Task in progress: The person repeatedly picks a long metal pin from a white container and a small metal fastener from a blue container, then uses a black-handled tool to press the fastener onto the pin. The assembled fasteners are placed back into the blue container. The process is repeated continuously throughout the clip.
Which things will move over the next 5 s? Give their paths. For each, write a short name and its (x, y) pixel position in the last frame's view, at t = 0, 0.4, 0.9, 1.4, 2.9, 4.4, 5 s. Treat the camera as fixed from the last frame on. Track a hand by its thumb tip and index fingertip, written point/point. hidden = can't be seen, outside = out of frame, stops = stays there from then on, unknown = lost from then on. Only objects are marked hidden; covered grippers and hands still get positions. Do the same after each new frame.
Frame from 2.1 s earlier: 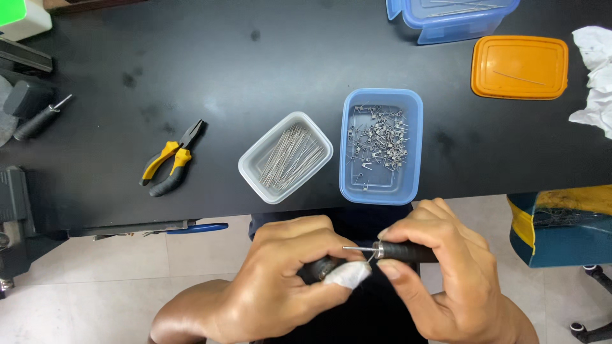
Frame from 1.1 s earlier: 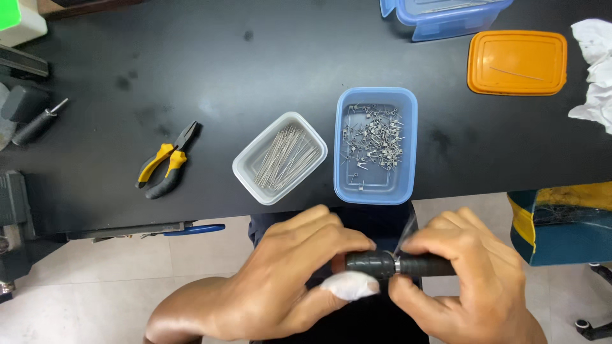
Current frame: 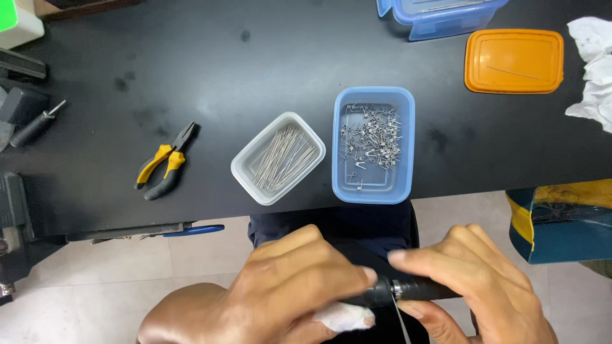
black-handled tool with thin metal shaft: (415, 289) (417, 296) (417, 299) (417, 294) (392, 253) (407, 281) (412, 281)
black cylindrical winding tool: (368, 293) (361, 290) (359, 291) (360, 301) (325, 261) (358, 275) (367, 286)
long metal pin: (401, 319) (386, 270) (383, 280) hidden hidden hidden hidden
long metal pin: hidden hidden hidden hidden (365, 253) hidden (386, 292)
left hand: (349, 310)/(365, 272) (358, 314)/(364, 275) (362, 318)/(368, 273) (353, 295)/(382, 288) (351, 268)/(354, 235) (357, 296)/(356, 269) (357, 305)/(375, 267)
right hand: (415, 296)/(398, 254) (378, 304)/(366, 286) (373, 303)/(371, 286) (410, 300)/(398, 274) (361, 257)/(378, 238) (398, 295)/(379, 263) (406, 287)/(384, 242)

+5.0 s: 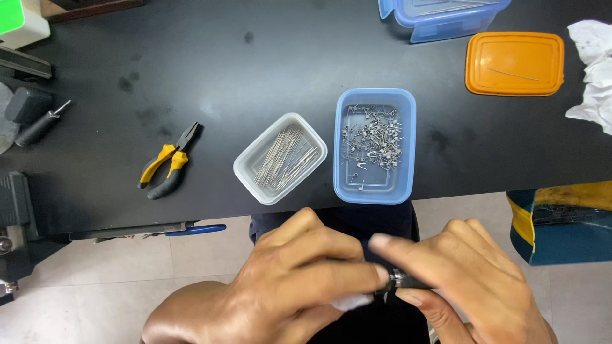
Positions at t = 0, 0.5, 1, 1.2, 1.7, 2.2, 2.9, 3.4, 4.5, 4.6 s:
black-handled tool with thin metal shaft: (413, 281) (423, 289) (452, 202) (447, 198) (389, 215) (389, 255) (402, 276) (406, 275) (414, 279) (415, 279)
black cylindrical winding tool: (368, 285) (368, 289) (313, 207) (309, 214) (301, 232) (314, 270) (328, 285) (367, 269) (364, 284) (363, 275)
long metal pin: hidden hidden hidden hidden (353, 219) (363, 263) (379, 254) (391, 248) (381, 248) (380, 248)
left hand: (358, 304)/(376, 267) (372, 303)/(387, 266) (326, 224)/(330, 196) (283, 171)/(279, 148) (340, 229)/(333, 226) (354, 273)/(350, 266) (362, 297)/(362, 260) (345, 255)/(340, 281) (356, 306)/(375, 255) (358, 300)/(363, 260)
right hand: (407, 287)/(385, 242) (408, 294)/(414, 264) (422, 216)/(429, 201) (428, 196)/(436, 183) (374, 225)/(386, 196) (382, 269)/(379, 239) (362, 277)/(388, 256) (384, 271)/(399, 254) (409, 298)/(371, 256) (407, 316)/(367, 272)

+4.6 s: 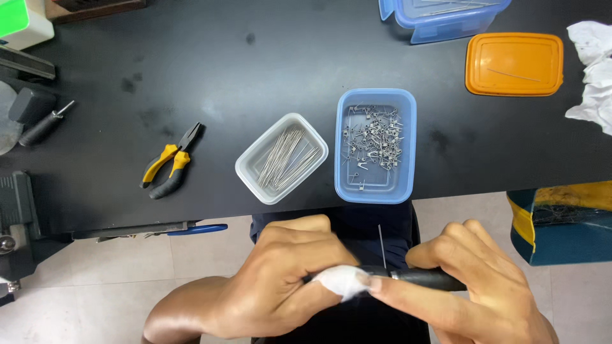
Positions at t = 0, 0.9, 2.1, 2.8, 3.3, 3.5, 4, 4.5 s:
black-handled tool with thin metal shaft: (416, 278) (423, 286) (426, 199) (399, 246) (400, 256) (405, 255) (419, 266) (403, 285)
black cylindrical winding tool: (364, 273) (364, 281) hidden (319, 260) (343, 265) (340, 257) (369, 262) (363, 280)
long metal pin: (382, 247) (392, 272) hidden hidden hidden hidden hidden hidden
long metal pin: hidden hidden hidden (370, 254) (374, 247) (375, 245) (392, 237) hidden
left hand: (359, 298)/(365, 259) (371, 304)/(374, 268) (282, 158)/(274, 161) (358, 263)/(353, 258) (358, 272)/(367, 231) (359, 264)/(363, 220) (355, 252)/(354, 247) (360, 287)/(372, 287)
right hand: (409, 314)/(369, 270) (392, 327)/(375, 275) (406, 204)/(412, 186) (389, 256)/(386, 230) (369, 255)/(393, 239) (374, 252)/(400, 237) (388, 254)/(413, 249) (394, 288)/(368, 248)

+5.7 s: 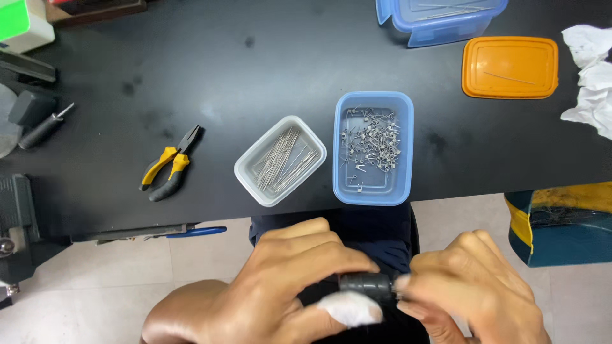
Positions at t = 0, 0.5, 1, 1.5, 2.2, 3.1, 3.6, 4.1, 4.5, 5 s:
black-handled tool with thin metal shaft: hidden hidden (419, 268) (425, 199) (395, 246) (411, 255) (400, 275) (415, 275) (418, 280) (420, 285)
black cylindrical winding tool: (363, 286) (366, 289) (354, 264) (336, 262) (312, 260) (360, 254) (353, 268) (360, 272) (360, 274) (359, 280)
long metal pin: hidden hidden hidden hidden (366, 253) (392, 241) (384, 242) (386, 250) (387, 256) (389, 270)
left hand: (360, 304)/(369, 276) (372, 316)/(376, 280) (356, 281)/(367, 243) (277, 157)/(267, 166) (355, 259)/(351, 255) (354, 269)/(361, 245) (355, 282)/(357, 260) (356, 291)/(362, 262) (359, 293)/(367, 266) (372, 305)/(377, 278)
right hand: (402, 295)/(389, 270) (401, 294)/(396, 282) (411, 276)/(406, 247) (406, 203)/(413, 187) (384, 256)/(386, 227) (386, 255)/(399, 228) (391, 283)/(382, 253) (401, 282)/(386, 246) (389, 306)/(375, 273) (392, 297)/(377, 274)

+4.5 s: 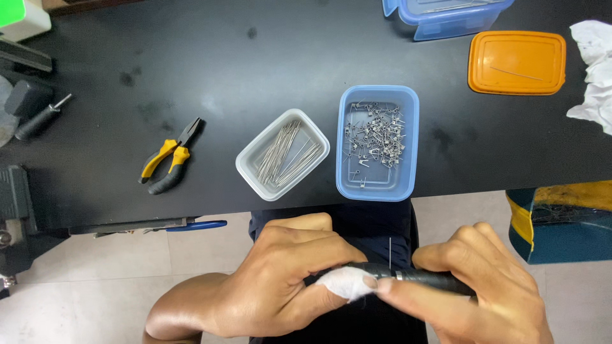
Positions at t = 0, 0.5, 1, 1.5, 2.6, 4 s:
black-handled tool with thin metal shaft: (421, 278) (424, 284) (421, 272) (441, 198) (394, 256) hidden
long metal pin: (390, 254) (392, 268) (391, 278) hidden hidden hidden
left hand: (363, 292)/(370, 264) (376, 304)/(380, 276) (363, 284)/(383, 252) (278, 162)/(269, 154) (362, 286)/(382, 224) (349, 302)/(374, 251)
right hand: (392, 304)/(378, 272) (395, 296)/(380, 272) (413, 283)/(405, 253) (419, 200)/(431, 185) (367, 256)/(389, 235) (404, 298)/(370, 253)

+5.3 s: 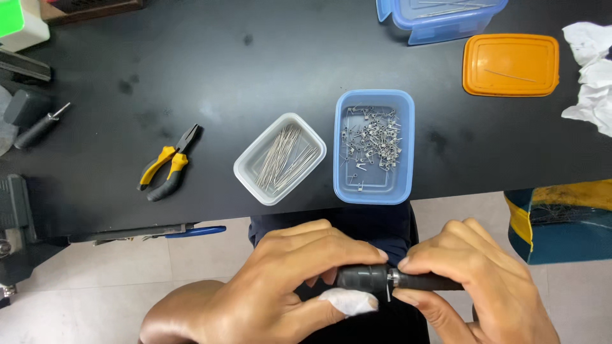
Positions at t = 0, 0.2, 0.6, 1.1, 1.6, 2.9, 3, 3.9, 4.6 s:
black-handled tool with thin metal shaft: (417, 281) (417, 278) (453, 192) (418, 198) (393, 195) (400, 252) (394, 264) (398, 280) (412, 284)
black cylindrical winding tool: (361, 278) (362, 284) (289, 188) (283, 197) (276, 208) (358, 261) (348, 262) (347, 266) (353, 274)
long metal pin: hidden hidden hidden hidden hidden (385, 302) (371, 292) (374, 297) (380, 268)
left hand: (366, 299)/(379, 262) (362, 290)/(383, 265) (306, 201)/(307, 174) (283, 163)/(268, 159) (300, 182)/(301, 181) (345, 270)/(359, 244) (347, 277)/(363, 268) (334, 292)/(366, 265) (359, 295)/(365, 271)
right hand: (403, 290)/(401, 262) (409, 289)/(398, 260) (429, 202)/(434, 188) (398, 202)/(408, 184) (374, 201)/(382, 183) (384, 266)/(373, 208) (382, 268)/(356, 215) (391, 281)/(364, 235) (377, 298)/(368, 277)

